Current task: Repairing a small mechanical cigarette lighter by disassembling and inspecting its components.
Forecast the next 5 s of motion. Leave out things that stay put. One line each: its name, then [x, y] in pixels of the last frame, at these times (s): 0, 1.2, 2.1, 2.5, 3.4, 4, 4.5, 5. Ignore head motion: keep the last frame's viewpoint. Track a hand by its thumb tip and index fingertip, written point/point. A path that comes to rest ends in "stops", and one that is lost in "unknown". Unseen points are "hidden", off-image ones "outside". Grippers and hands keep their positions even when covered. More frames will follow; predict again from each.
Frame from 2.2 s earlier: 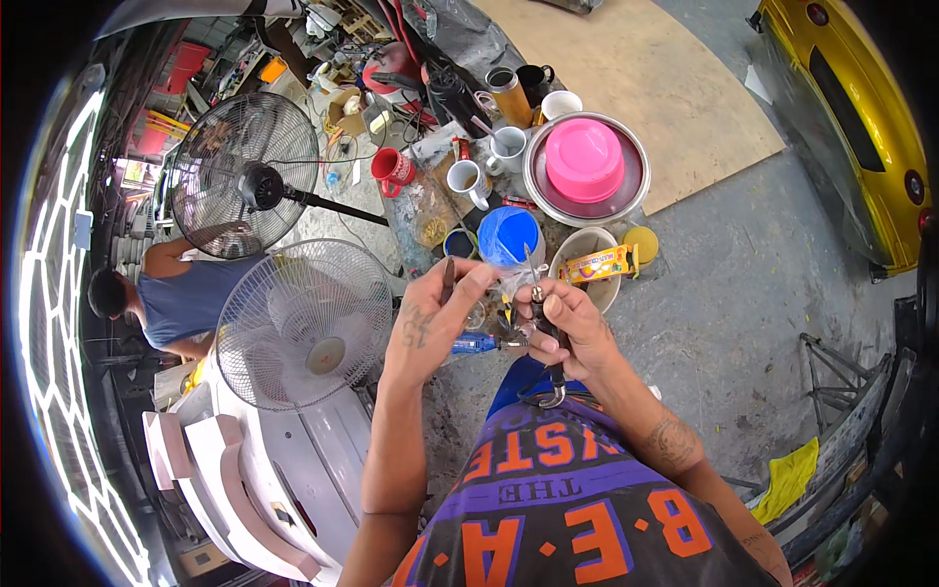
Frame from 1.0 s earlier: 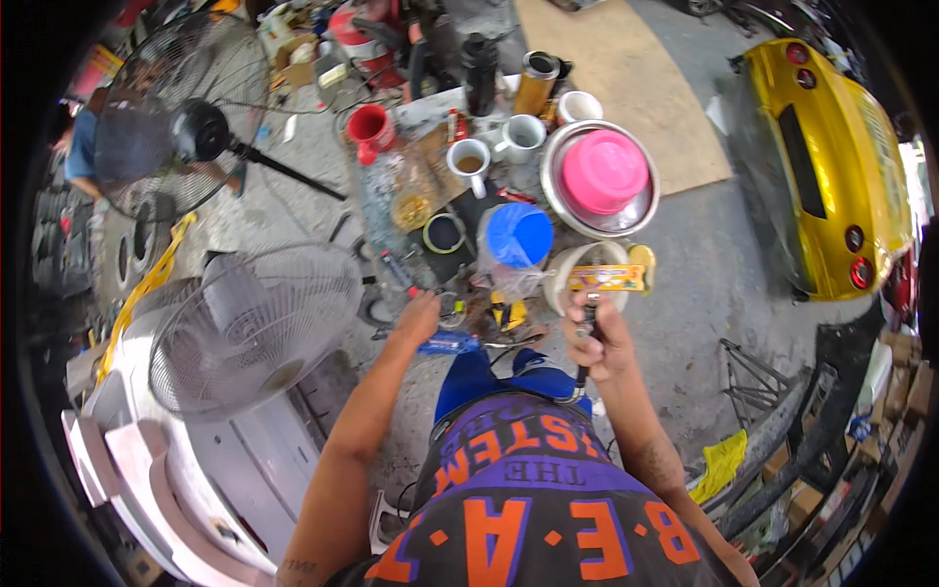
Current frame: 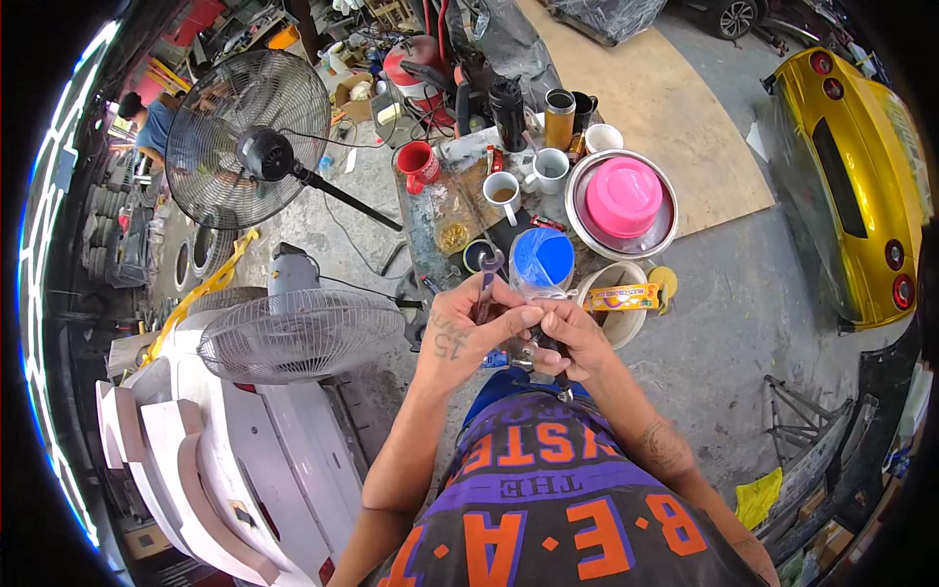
black flex-shaft rotary handpiece: [543, 342] [535, 354] [533, 349] [546, 341] [527, 391] [505, 306] [509, 317] [504, 316]
small metal wrench: [486, 286] [486, 325] [440, 310] [462, 332] [481, 404] [450, 328] [463, 305] [475, 306]
thin metal rotary bit: hidden [512, 324] [486, 310] hidden hidden hidden hidden hidden
left hand: [531, 313]/[520, 308] [529, 348]/[527, 324] [485, 309]/[487, 309] [498, 333]/[497, 335] [485, 409]/[478, 408] [460, 328]/[464, 345] [473, 305]/[470, 315] [480, 316]/[474, 311]
right hand: [548, 312]/[526, 319] [508, 381]/[514, 368] [505, 384]/[515, 365] [509, 342]/[500, 350] [503, 407]/[514, 416] [485, 298]/[488, 311] [488, 289]/[494, 304] [485, 296]/[488, 304]

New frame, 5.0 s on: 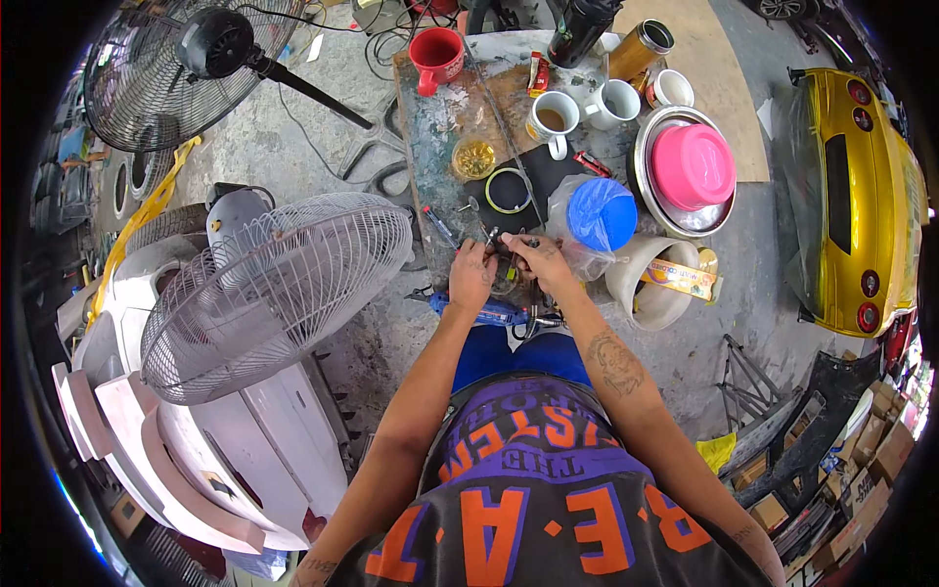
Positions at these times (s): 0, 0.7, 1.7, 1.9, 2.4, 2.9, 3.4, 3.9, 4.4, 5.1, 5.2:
black flex-shaft rotary handpiece: [525, 263] [526, 265] [546, 333] [543, 334] [538, 339] [575, 337] [551, 350] [545, 363] [548, 364] stops
small metal wrench: [489, 244] [474, 267] [509, 311] [516, 317] [531, 325] [521, 332] [512, 338] [515, 364] [530, 359] [527, 351] [541, 361]
thin metal rotary bit: hidden hidden [538, 324] [542, 328] [517, 265] [501, 225] hidden hidden hidden hidden hidden
left hand: [494, 256]/[487, 250] [493, 271]/[495, 262] [532, 330]/[534, 313] [537, 336]/[535, 318] [541, 344]/[549, 324] [510, 247]/[502, 245] [545, 350]/[527, 347] [547, 371]/[543, 353] [551, 371]/[547, 361] [555, 372]/[556, 356] [558, 374]/[557, 360]
right hand: [506, 236]/[505, 244] [503, 269]/[503, 270] [530, 377]/[523, 355] [526, 377]/[527, 358] [521, 381]/[521, 364] [552, 374]/[551, 365] [534, 382]/[541, 362] [532, 397]/[532, 372] [537, 400]/[536, 380] [547, 392]/[540, 375] [549, 395]/[542, 378]

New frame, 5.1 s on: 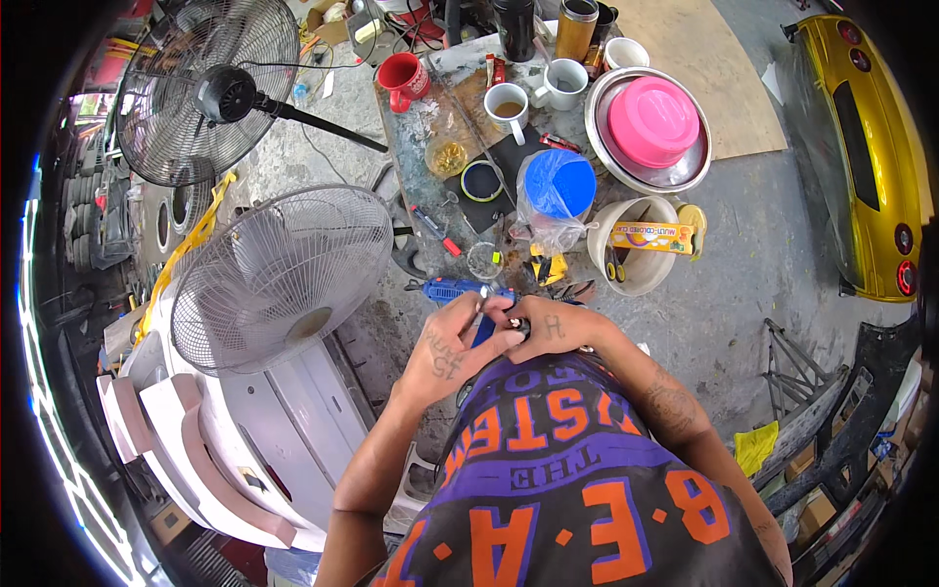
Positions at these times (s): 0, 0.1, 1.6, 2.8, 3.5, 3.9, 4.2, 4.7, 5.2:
black flex-shaft rotary handpiece: [519, 327] [519, 332] [526, 344] [564, 388] [573, 389] [578, 390] [579, 387] [613, 399] [605, 385]
small metal wrench: [477, 311] [491, 320] [490, 326] [538, 394] [590, 414] [567, 389] [574, 397] [609, 410] [572, 377]
left hand: [507, 332]/[509, 316] [509, 333]/[508, 320] [520, 353]/[518, 328] [563, 410]/[562, 387] [589, 415]/[594, 389] [587, 411]/[590, 390] [590, 406]/[590, 382] [632, 411]/[631, 392] [611, 402]/[615, 374]
right hand: [510, 357]/[509, 344] [512, 360]/[510, 346] [522, 371]/[519, 357] [547, 402]/[543, 372] [554, 417]/[548, 360] [560, 411]/[549, 349] [562, 405]/[551, 347] [590, 413]/[571, 370] [585, 410]/[570, 369]

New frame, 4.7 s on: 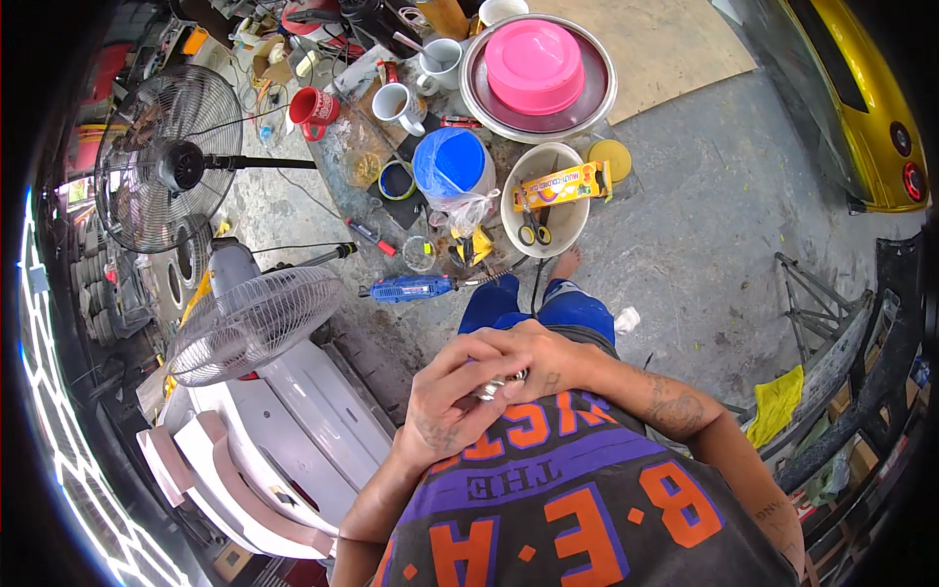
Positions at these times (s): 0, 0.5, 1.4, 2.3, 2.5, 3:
black flex-shaft rotary handpiece: [518, 376] [505, 361] [469, 337] [485, 316] [479, 311] [465, 309]
small metal wrench: [489, 390] [449, 358] [415, 334] hidden hidden [379, 236]
left hand: [524, 390]/[513, 368] [508, 380]/[502, 349] [444, 333]/[446, 318] [415, 226]/[408, 227] [421, 220]/[412, 221] [410, 245]/[406, 241]
right hand: [496, 393]/[457, 350] [486, 391]/[457, 349] [459, 361]/[442, 327] [463, 331]/[442, 299] [458, 324]/[439, 294] [443, 330]/[433, 299]

